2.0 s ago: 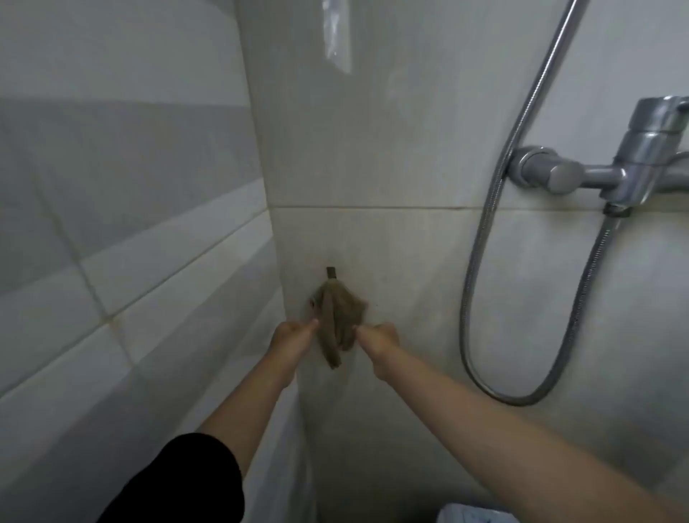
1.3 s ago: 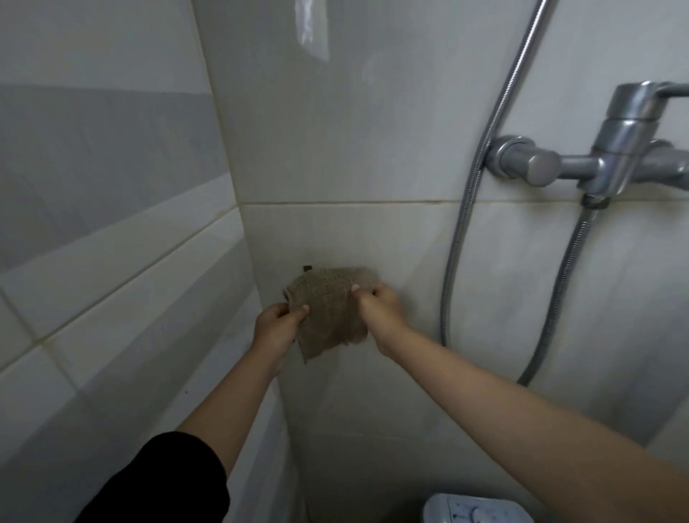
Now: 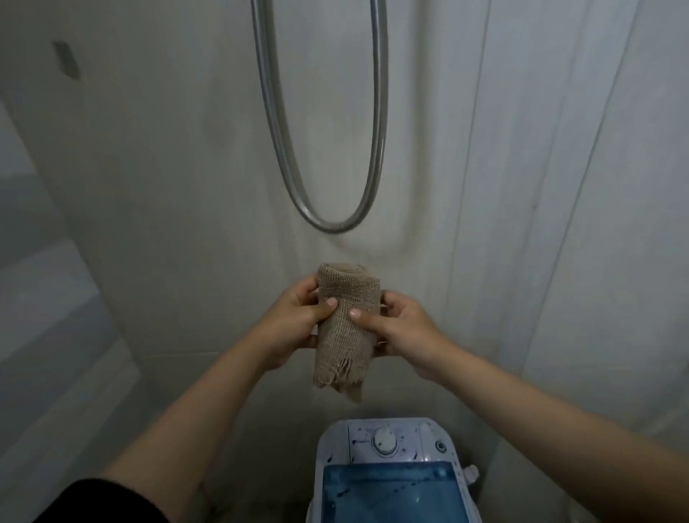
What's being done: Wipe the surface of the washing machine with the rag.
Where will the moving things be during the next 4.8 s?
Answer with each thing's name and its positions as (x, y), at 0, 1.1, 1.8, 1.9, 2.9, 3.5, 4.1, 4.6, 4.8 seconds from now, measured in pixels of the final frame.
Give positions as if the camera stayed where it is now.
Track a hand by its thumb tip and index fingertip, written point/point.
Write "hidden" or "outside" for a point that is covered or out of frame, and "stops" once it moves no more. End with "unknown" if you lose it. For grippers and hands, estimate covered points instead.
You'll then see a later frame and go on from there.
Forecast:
brown woven rag: (347, 329) (388, 492) (387, 488) (374, 480) (317, 498) outside outside (440, 427) (435, 439)
left hand: (336, 298)/(350, 280) (378, 478)/(386, 475) outside/(321, 469) outside/(311, 475) outside/(329, 492) outside/(318, 490) outside/(324, 491) outside/(325, 489) outside/(325, 490)
right hand: (349, 311)/(350, 304) (413, 473)/(385, 482) (383, 480)/(386, 478) (379, 476)/(377, 474) (335, 510)/(315, 485) outside outside (448, 446)/(437, 418) (443, 454)/(428, 425)

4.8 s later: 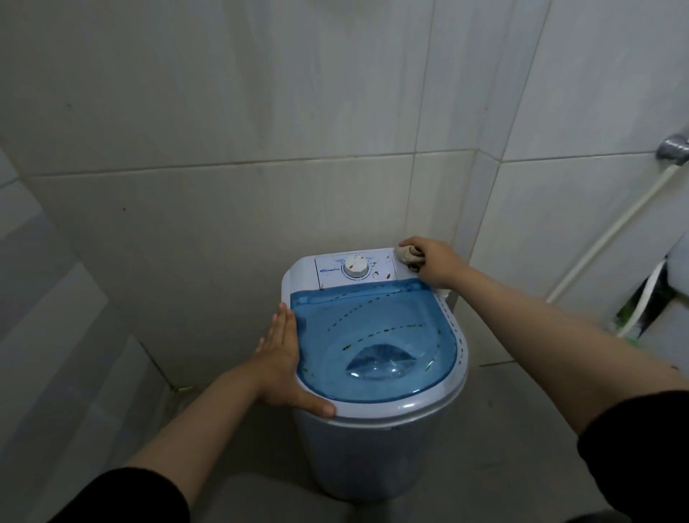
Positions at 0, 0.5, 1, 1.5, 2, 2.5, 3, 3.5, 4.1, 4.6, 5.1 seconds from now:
brown woven rag: (409, 257) (440, 296) (454, 353) (401, 397) (323, 294) (305, 328) (326, 381) (328, 268) (313, 278) (325, 289) (342, 262)
left hand: (338, 412)/(293, 306) (342, 417)/(294, 305) (341, 421)/(292, 306) (340, 421)/(292, 306) (334, 412)/(284, 310) (345, 422)/(292, 317) (337, 416)/(280, 312) (336, 414)/(297, 303) (335, 414)/(304, 302) stops
right hand: (417, 270)/(401, 248) (451, 312)/(432, 292) (472, 377)/(452, 344) (429, 419)/(419, 379) (342, 309)/(334, 308) (328, 319)/(300, 309) (332, 380)/(299, 365) (351, 275)/(322, 265) (327, 277)/(311, 265) (342, 290)/(335, 292) (352, 266)/(341, 253)

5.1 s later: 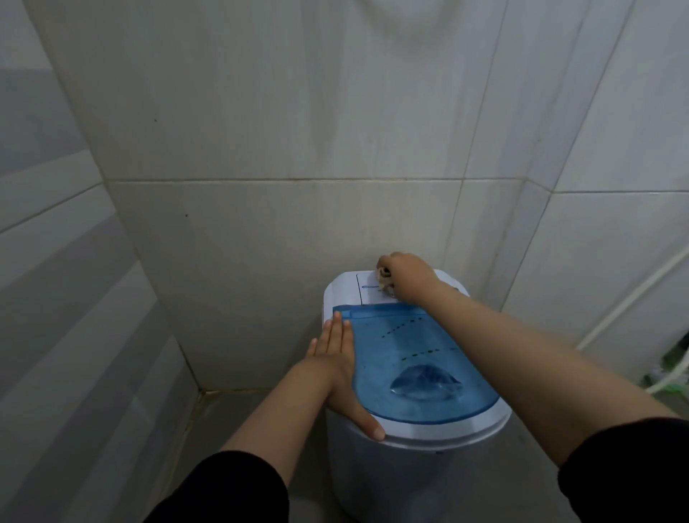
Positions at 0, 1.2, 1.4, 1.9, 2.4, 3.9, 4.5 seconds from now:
brown woven rag: (384, 279) (406, 246) (406, 260) (427, 298) (439, 298) (359, 319) (417, 381)
left hand: (380, 433)/(349, 317) (404, 420)/(351, 310) stops
right hand: (395, 284)/(383, 270) (428, 253)/(402, 238) (422, 265)/(401, 251) (444, 308)/(416, 282) (459, 292)/(442, 298) (377, 320)/(351, 307) (434, 381)/(391, 366)

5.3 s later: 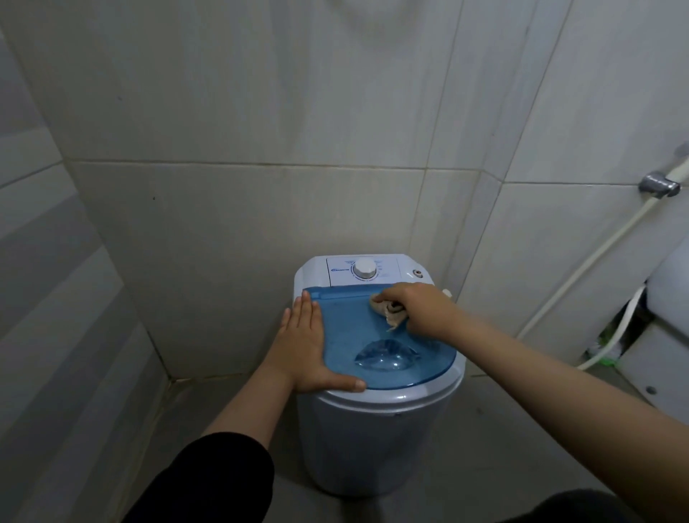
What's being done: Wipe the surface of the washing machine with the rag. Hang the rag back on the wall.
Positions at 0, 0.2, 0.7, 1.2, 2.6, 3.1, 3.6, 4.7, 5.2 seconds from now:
brown woven rag: (390, 311) (410, 337) (437, 371) (406, 284) (367, 351) (394, 353) (413, 305) (379, 233) (357, 146)
left hand: (366, 383)/(315, 293) (366, 382)/(316, 293) (367, 381)/(316, 293) (365, 381)/(315, 292) (365, 382)/(314, 294) (365, 382)/(316, 295) (369, 382)/(314, 293) (358, 220)/(362, 231) (350, 113)/(360, 120)
right hand: (409, 312)/(376, 295) (428, 341)/(392, 319) (463, 370)/(414, 360) (418, 291)/(395, 273) (377, 350)/(350, 341) (395, 345)/(375, 343) (434, 309)/(414, 301) (403, 216)/(394, 215) (367, 120)/(346, 88)

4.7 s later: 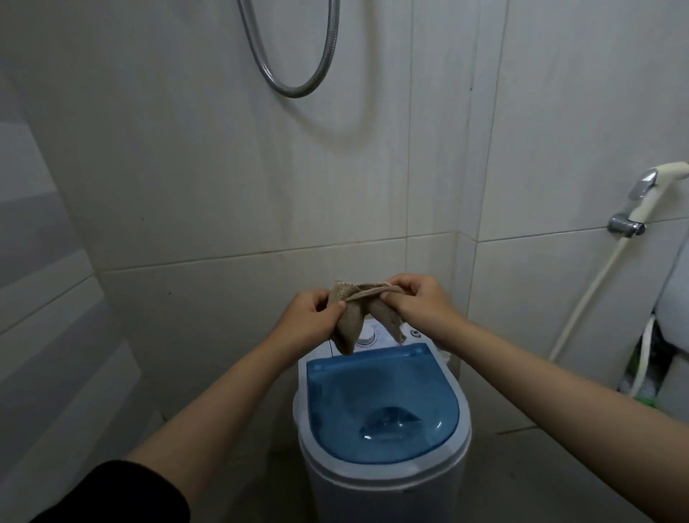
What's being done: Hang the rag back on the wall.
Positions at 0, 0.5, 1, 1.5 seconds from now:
brown woven rag: (363, 310) (335, 237) outside outside
left hand: (342, 300)/(347, 310) (327, 210)/(335, 215) outside outside
right hand: (383, 291)/(375, 291) (339, 218)/(318, 197) outside outside

